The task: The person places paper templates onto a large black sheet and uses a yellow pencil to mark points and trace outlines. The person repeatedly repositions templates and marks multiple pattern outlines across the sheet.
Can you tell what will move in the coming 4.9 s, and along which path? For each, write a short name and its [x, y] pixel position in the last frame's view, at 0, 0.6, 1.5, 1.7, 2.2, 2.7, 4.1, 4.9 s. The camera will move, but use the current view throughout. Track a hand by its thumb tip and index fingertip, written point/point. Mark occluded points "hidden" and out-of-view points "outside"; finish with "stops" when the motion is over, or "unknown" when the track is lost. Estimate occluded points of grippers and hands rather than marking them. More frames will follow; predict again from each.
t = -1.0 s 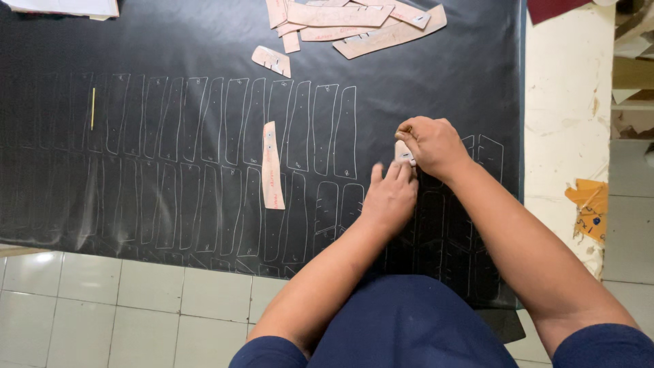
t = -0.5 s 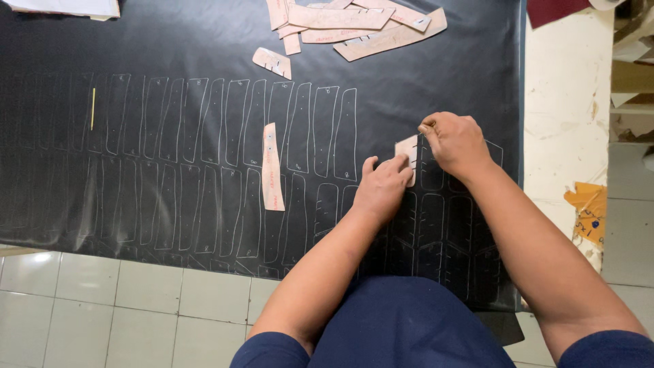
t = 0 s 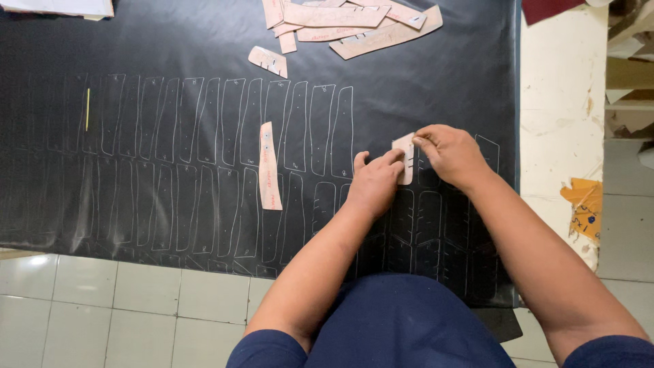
small notched paper template: [404, 158] [403, 159] [405, 159] [404, 158] [404, 158] [403, 158] [405, 161] [379, 159]
short yellow pencil: [419, 140] [425, 154] [414, 184] [403, 182] [424, 155] [411, 153] [434, 165] hidden
left hand: [392, 174]/[401, 170] [392, 170]/[398, 170] [387, 175]/[395, 176] [391, 174]/[395, 175] [409, 185]/[406, 173] [407, 193]/[399, 166] [384, 187]/[391, 174] [370, 179]/[370, 156]
right hand: [418, 138]/[419, 136] [422, 156]/[423, 152] [411, 185]/[413, 181] [403, 184]/[403, 179] [419, 160]/[420, 161] [409, 150]/[411, 150] [419, 164]/[421, 157] [397, 184]/[392, 163]

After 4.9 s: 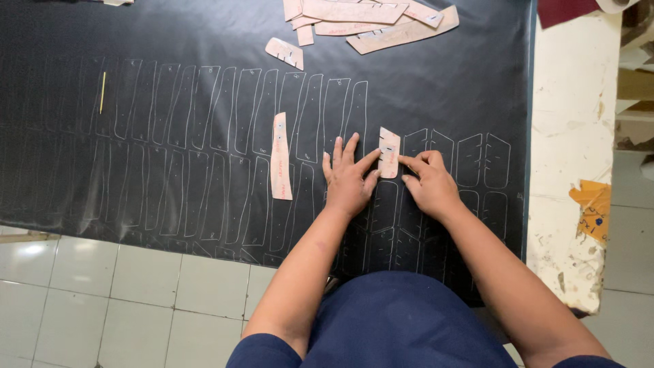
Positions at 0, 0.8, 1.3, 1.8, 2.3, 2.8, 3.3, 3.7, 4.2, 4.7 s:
short yellow pencil: hidden hidden hidden [381, 157] [383, 146] [385, 132] [386, 127] [391, 122] [405, 128] [407, 163]
left hand: [379, 173]/[379, 150] [377, 173]/[379, 151] [387, 183]/[390, 163] [401, 194]/[394, 178] [402, 186]/[385, 159] [399, 183]/[393, 169] [386, 173]/[391, 170] [378, 171]/[390, 156] [379, 170]/[387, 158] [381, 170]/[386, 166]
right hand: [405, 179]/[400, 158] [403, 181]/[400, 158] [406, 156]/[407, 152] [376, 158]/[378, 157] [382, 144]/[383, 143] [381, 129]/[382, 127] [385, 126]/[384, 124] [390, 121]/[390, 121] [403, 128]/[402, 126] [406, 166]/[405, 161]

